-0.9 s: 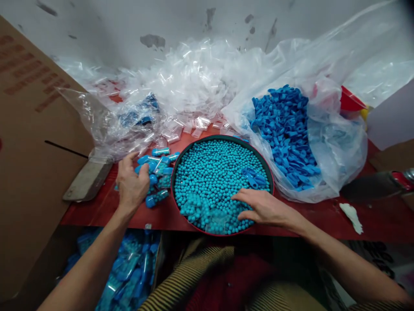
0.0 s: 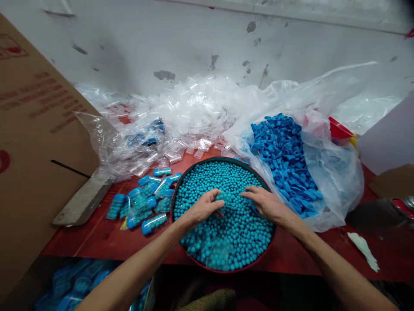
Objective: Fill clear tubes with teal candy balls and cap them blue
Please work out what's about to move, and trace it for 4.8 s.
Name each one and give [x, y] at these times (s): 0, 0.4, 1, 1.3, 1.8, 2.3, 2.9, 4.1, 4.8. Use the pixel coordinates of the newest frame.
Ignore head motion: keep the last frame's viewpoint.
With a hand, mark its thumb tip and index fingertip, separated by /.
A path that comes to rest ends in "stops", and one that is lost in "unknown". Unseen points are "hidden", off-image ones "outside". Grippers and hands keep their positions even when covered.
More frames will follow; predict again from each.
clear tube of teal candy: [220, 201] [214, 204] [214, 206] [210, 203] [213, 206] [216, 211] [219, 214] [218, 212] [210, 206]
blue plastic cap: hidden hidden hidden [233, 193] [221, 197] [221, 203] [224, 206] [222, 203] [213, 197]
blue plastic cap: hidden hidden hidden hidden hidden [239, 207] [240, 208] [242, 210] [230, 189]
left hand: [227, 203]/[225, 201] [223, 200]/[221, 201] [219, 206]/[222, 198] [216, 198]/[219, 192] [222, 206]/[224, 191] [224, 208]/[227, 198] [226, 209]/[227, 201] [225, 213]/[227, 192] [221, 201]/[218, 194]
right hand: [251, 202]/[239, 199] [247, 202]/[247, 206] [247, 199]/[242, 200] [241, 196]/[241, 195] [227, 197]/[232, 201] [228, 202]/[231, 205] [228, 202]/[230, 208] [230, 206]/[237, 218] [226, 196]/[223, 191]

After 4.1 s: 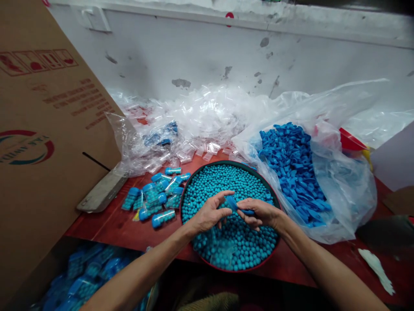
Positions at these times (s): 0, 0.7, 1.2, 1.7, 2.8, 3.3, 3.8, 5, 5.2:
clear tube of teal candy: [226, 208] [220, 202] [221, 203] [222, 205] [148, 191] [139, 195] stops
blue plastic cap: [230, 201] [222, 196] [222, 193] [222, 196] [166, 188] [141, 185] stops
blue plastic cap: [248, 212] [237, 190] [268, 206] [268, 206] [268, 206] [268, 206] [268, 206] hidden hidden
clear tube of teal candy: hidden hidden hidden hidden hidden [225, 212] [221, 201] stops
left hand: [232, 212]/[234, 193] [229, 200]/[226, 194] [229, 199]/[226, 188] [230, 198]/[229, 194] [168, 185]/[165, 178] [225, 208]/[227, 202] [225, 202]/[222, 200] [224, 192]/[225, 189] [224, 194]/[224, 190]
right hand: [237, 205]/[243, 218] [234, 196]/[231, 192] [221, 223]/[223, 188] [220, 222]/[222, 192] [232, 257]/[225, 239] [233, 210]/[228, 207] [233, 183]/[231, 184] [251, 199]/[251, 194] [238, 192]/[237, 187]

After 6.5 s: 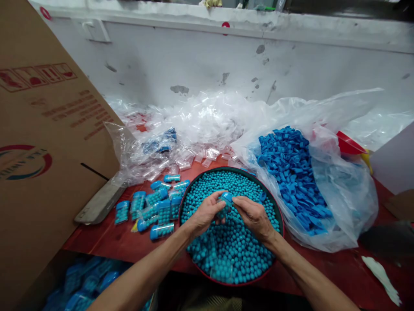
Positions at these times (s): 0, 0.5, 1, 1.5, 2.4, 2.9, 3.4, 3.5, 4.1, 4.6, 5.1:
clear tube of teal candy: [222, 206] [221, 211] [224, 207] [225, 208] [226, 210] [224, 213] [226, 217] [226, 218] [227, 208] [225, 213] [214, 205]
blue plastic cap: [226, 198] [225, 203] [230, 201] [230, 202] [231, 202] [227, 208] [228, 213] [227, 214] [229, 203] [225, 205] [216, 198]
left hand: [227, 201]/[229, 192] [227, 207]/[228, 198] [229, 209]/[230, 197] [230, 211]/[231, 195] [233, 219]/[231, 201] [230, 223]/[231, 197] [233, 226]/[234, 212] [232, 224]/[233, 211] [229, 216]/[229, 192] [234, 212]/[233, 201] [218, 204]/[217, 197]
right hand: [238, 207]/[229, 202] [235, 214]/[228, 212] [236, 205]/[232, 199] [238, 205]/[232, 202] [237, 207]/[231, 202] [234, 213]/[229, 214] [236, 219]/[230, 218] [237, 220]/[229, 215] [229, 217]/[228, 194] [220, 231]/[227, 192] [216, 227]/[221, 193]

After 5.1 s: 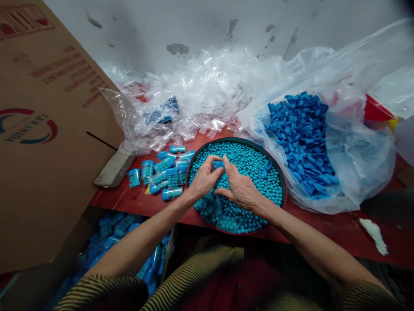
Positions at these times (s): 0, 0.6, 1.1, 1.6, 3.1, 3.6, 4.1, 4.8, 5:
clear tube of teal candy: [217, 170] [168, 174] [171, 176] [173, 178] stops
blue plastic cap: [219, 164] hidden hidden [171, 171] stops
clear tube of teal candy: hidden hidden [215, 168] [220, 179] [217, 173] [221, 173] stops
blue plastic cap: hidden hidden hidden hidden [227, 161] [229, 165] [227, 169] stops
left hand: [221, 168]/[220, 163] [192, 172]/[196, 164] [216, 170]/[218, 172] [222, 178]/[221, 177] [223, 169]/[223, 166] [224, 171]/[225, 168] stops
right hand: [219, 189]/[224, 158] [204, 198]/[203, 194] [219, 172]/[214, 167] [247, 174]/[248, 175] [232, 169]/[225, 163] [237, 170]/[230, 166] [237, 171]/[231, 168] [236, 175]/[231, 174] [237, 174]/[232, 173]

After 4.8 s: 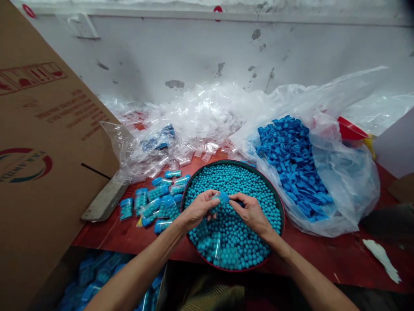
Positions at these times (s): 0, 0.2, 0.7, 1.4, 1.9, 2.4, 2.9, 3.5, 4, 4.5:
clear tube of teal candy: [219, 205] [220, 204] [219, 205] [221, 206] [221, 207] [221, 210] [224, 205] [224, 207] [223, 209] [226, 210]
left hand: [221, 200]/[220, 197] [222, 201]/[222, 196] [226, 210]/[226, 192] [231, 218]/[228, 194] [231, 217]/[227, 195] [227, 219]/[229, 195] [232, 210]/[231, 196] [234, 213]/[231, 197] [228, 215]/[229, 198] [233, 208]/[233, 192]
right hand: [233, 202]/[228, 200] [234, 201]/[229, 200] [231, 207]/[225, 205] [233, 207]/[225, 200] [232, 206]/[227, 200] [232, 211]/[226, 207] [235, 206]/[228, 201] [234, 206]/[228, 201] [237, 198]/[233, 184] [219, 224]/[227, 186]

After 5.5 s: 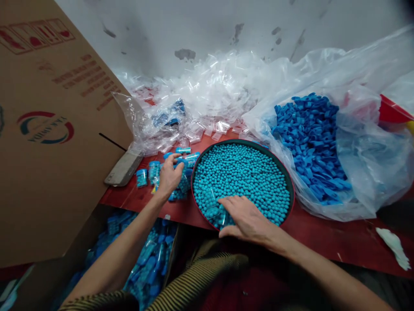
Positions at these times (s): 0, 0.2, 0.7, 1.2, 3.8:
clear tube of teal candy: [223, 214] [224, 203] [214, 178] [227, 178] hidden
left hand: [183, 164]/[182, 156] [190, 176]/[195, 170] [211, 179]/[213, 168] [227, 181]/[229, 176] unknown
right hand: [224, 232]/[221, 203] [219, 207]/[219, 191] [217, 181]/[215, 176] [236, 181]/[238, 182] [238, 176]/[235, 172]

